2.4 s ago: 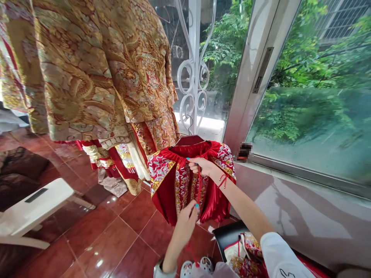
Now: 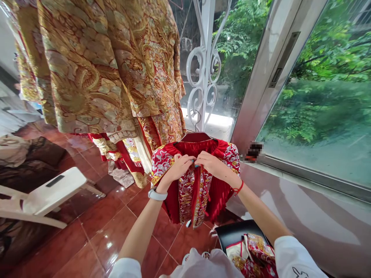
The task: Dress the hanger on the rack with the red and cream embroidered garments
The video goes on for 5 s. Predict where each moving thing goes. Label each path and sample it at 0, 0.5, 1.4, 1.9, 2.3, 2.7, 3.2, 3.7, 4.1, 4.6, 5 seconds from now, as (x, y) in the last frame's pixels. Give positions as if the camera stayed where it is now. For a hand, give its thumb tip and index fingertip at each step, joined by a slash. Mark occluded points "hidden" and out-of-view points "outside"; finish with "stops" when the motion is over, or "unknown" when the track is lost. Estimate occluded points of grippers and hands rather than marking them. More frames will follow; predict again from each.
left hand: (191, 160)/(198, 163) (166, 150)/(171, 142) (125, 176)/(125, 174) (138, 191)/(139, 187) (188, 165)/(184, 159) (192, 162)/(186, 167) (181, 158)/(176, 162) (190, 166)/(194, 163) (193, 155)/(200, 145) (192, 156)/(201, 147) (192, 151)/(195, 152)
right hand: (199, 162)/(194, 170) (200, 168)/(195, 170) (211, 160)/(205, 160) (206, 153)/(203, 152) (205, 155)/(202, 155) (205, 156)/(202, 153) (211, 158)/(207, 158) (213, 152)/(208, 151) (195, 154)/(195, 158) (196, 155)/(197, 160) (196, 150)/(191, 155)

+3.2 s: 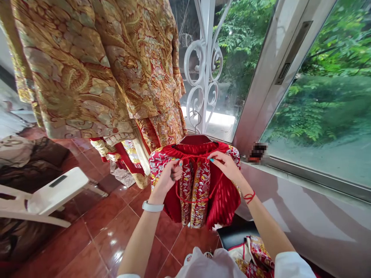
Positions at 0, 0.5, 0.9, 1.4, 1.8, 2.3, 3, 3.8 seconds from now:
left hand: (181, 162)/(176, 167) (190, 171)/(194, 167) (194, 159)/(201, 148) (193, 160)/(203, 150) (192, 155)/(195, 155) (185, 158)/(187, 158) (162, 160)/(161, 149) (159, 159)/(157, 152)
right hand: (213, 162)/(209, 162) (215, 156)/(209, 154) (196, 158)/(196, 162) (197, 159)/(198, 165) (197, 154)/(192, 159) (210, 150)/(207, 154) (223, 152)/(228, 141) (227, 151)/(227, 144)

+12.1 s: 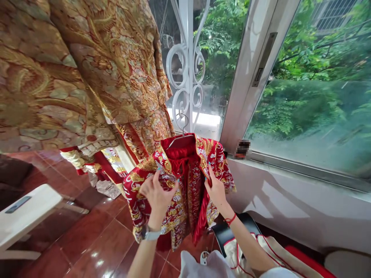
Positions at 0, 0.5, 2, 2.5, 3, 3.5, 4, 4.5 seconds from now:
red and gold embroidered jacket: (177, 189) (186, 181) (180, 180) (177, 180) (183, 186) (184, 185) (184, 182) (183, 182)
left hand: (171, 176)/(155, 167) (188, 183)/(182, 168) unknown
right hand: (207, 179)/(207, 164) (199, 190)/(195, 173) (215, 194)/(216, 194) (205, 211)/(205, 212) unknown

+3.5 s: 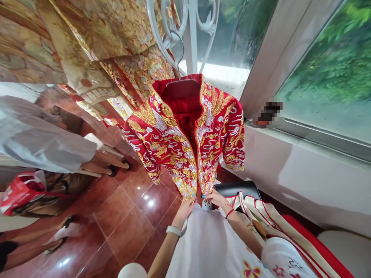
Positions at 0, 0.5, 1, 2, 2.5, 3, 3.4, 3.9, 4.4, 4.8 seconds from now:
left hand: (194, 197)/(192, 194) (198, 196)/(197, 193) (198, 194)/(198, 191) (197, 193)/(197, 187) (196, 193)/(198, 188) (198, 192)/(199, 187) (197, 190)/(198, 186) (197, 189)/(199, 187) (196, 187)/(196, 189) (193, 184)/(194, 181)

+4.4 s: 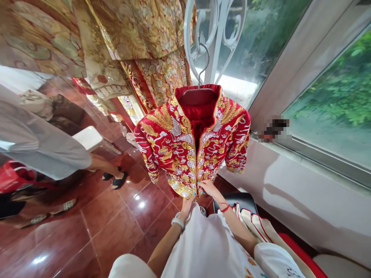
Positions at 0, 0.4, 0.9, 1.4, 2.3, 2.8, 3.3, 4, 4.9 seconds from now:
left hand: (196, 194)/(195, 196) (193, 191)/(194, 188) (195, 187)/(195, 185) (191, 190)/(193, 191) (181, 206)/(186, 207) (182, 183)/(180, 178) (190, 172)/(189, 168) (184, 161)/(182, 155) (136, 126)/(146, 128)
right hand: (197, 185)/(199, 189) (194, 190)/(198, 195) (196, 168)/(198, 175) (197, 170)/(200, 177) (186, 174)/(190, 181) (183, 176)/(187, 182) (187, 166)/(190, 171) (193, 131)/(197, 141) (241, 108)/(239, 107)

